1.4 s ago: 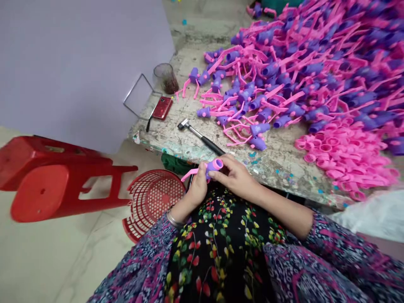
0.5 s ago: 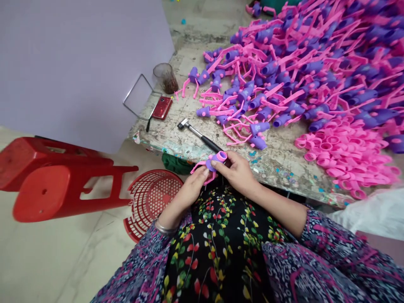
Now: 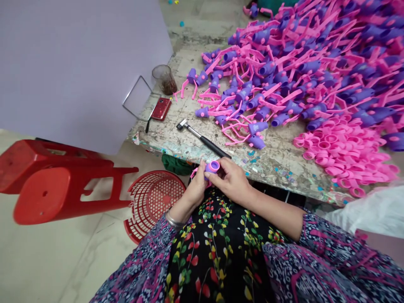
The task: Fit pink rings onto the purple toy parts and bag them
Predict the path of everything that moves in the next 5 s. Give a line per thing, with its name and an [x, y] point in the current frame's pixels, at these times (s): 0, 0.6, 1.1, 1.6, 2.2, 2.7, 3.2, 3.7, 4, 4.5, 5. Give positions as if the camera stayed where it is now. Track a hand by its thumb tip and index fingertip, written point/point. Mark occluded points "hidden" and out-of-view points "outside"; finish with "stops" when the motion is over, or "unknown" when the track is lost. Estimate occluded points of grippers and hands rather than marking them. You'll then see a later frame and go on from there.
purple toy part with pink legs: [211, 168] [198, 165] [199, 163] [197, 164] [197, 164] [198, 161] [196, 157] stops
small hammer with black handle: [201, 137] [202, 138] [206, 142] [224, 157] [217, 147] [219, 149] [219, 149] [219, 149] [220, 147] [237, 133] [225, 159]
left hand: [202, 159]/[216, 168] [186, 158]/[205, 169] [187, 158]/[203, 164] [186, 158]/[205, 174] [185, 159]/[206, 174] [201, 171]/[199, 165] [196, 160]/[199, 164] stops
right hand: [207, 172]/[212, 172] [220, 158]/[222, 150] [226, 157]/[226, 152] [241, 170]/[240, 166] [216, 162]/[216, 149] [198, 157]/[197, 153] [195, 155]/[193, 151] [203, 155]/[200, 145] [234, 160]/[235, 150] [247, 154]/[242, 141] [244, 166]/[235, 154]

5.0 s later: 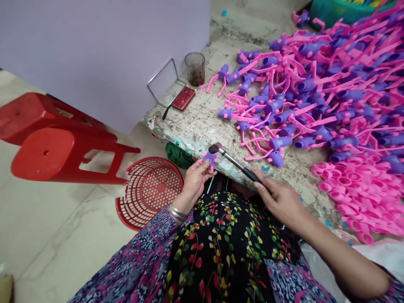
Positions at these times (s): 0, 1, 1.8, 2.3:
purple toy part with pink legs: [211, 157] [211, 157] [211, 157] [247, 179]
small hammer with black handle: [242, 169] [246, 167] [227, 151] [240, 156]
left hand: [210, 159]/[209, 163] [210, 161]/[209, 164] [210, 162]/[209, 165] [241, 186]/[239, 186]
right hand: [261, 181]/[253, 166] [265, 179]/[258, 165] [239, 166]/[238, 154] [247, 187]/[242, 178]

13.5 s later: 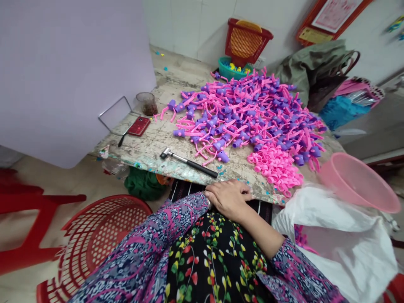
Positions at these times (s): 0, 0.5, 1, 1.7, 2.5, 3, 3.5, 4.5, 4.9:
purple toy part with pink legs: [222, 157] [222, 157] [222, 157] [223, 156] [251, 160] [229, 169] [232, 163] [227, 165] [227, 165]
right hand: [204, 192]/[205, 192] [206, 193]/[207, 191] [251, 165]/[245, 167] [224, 161]/[225, 158] [251, 163]/[250, 159] [249, 171]/[243, 165] [257, 166]/[254, 169] [242, 172]/[239, 171] [247, 173]/[243, 171]

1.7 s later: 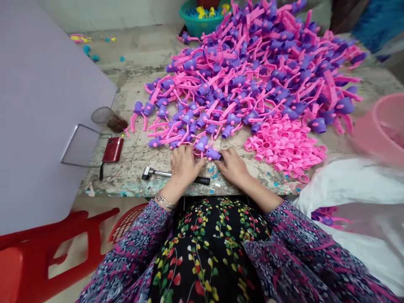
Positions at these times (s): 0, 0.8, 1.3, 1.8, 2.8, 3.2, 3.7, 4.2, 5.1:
purple toy part with pink legs: [213, 154] [239, 167] [213, 185] [216, 174] [213, 176] [211, 177] [214, 181] [211, 178] [215, 180]
left hand: [204, 158]/[194, 147] [216, 184]/[216, 173] [209, 167]/[225, 185] [234, 184]/[229, 170] [230, 183]/[226, 175] [231, 184]/[228, 178] [229, 186]/[228, 178] [232, 185]/[230, 178] [236, 189]/[231, 191]
right hand: [217, 160]/[217, 154] [240, 171]/[240, 163] [240, 181]/[233, 171] [257, 158]/[255, 160] [232, 184]/[229, 180] [238, 184]/[234, 180] [237, 185]/[233, 180] [240, 184]/[236, 179] [233, 186]/[233, 186]

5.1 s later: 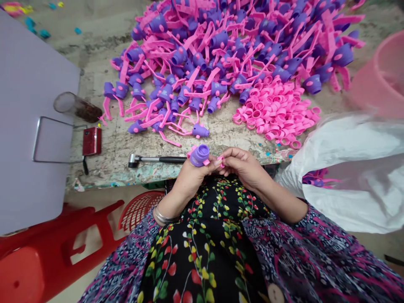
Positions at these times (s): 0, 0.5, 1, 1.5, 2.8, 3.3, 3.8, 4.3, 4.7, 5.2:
purple toy part with pink legs: [199, 156] [199, 154] [195, 153] [197, 155] [213, 163] stops
pink ring: [222, 162] [222, 162] [221, 157] [221, 162] [231, 159] [231, 161] [228, 163] stops
left hand: [223, 162]/[218, 165] [221, 162]/[217, 164] [219, 158]/[216, 161] [217, 162]/[217, 165] [215, 161]/[220, 175] [217, 163]/[218, 179] [220, 165]/[214, 182] [222, 168]/[210, 182] [222, 168]/[206, 180] [216, 166]/[213, 185]
right hand: [220, 160]/[220, 160] [220, 161]/[221, 161] [220, 164]/[218, 153] [221, 169]/[215, 159] [235, 163]/[231, 153] [233, 164]/[230, 154] [228, 167]/[227, 157] [226, 169]/[225, 160] [224, 168]/[223, 160] [222, 172]/[223, 156]

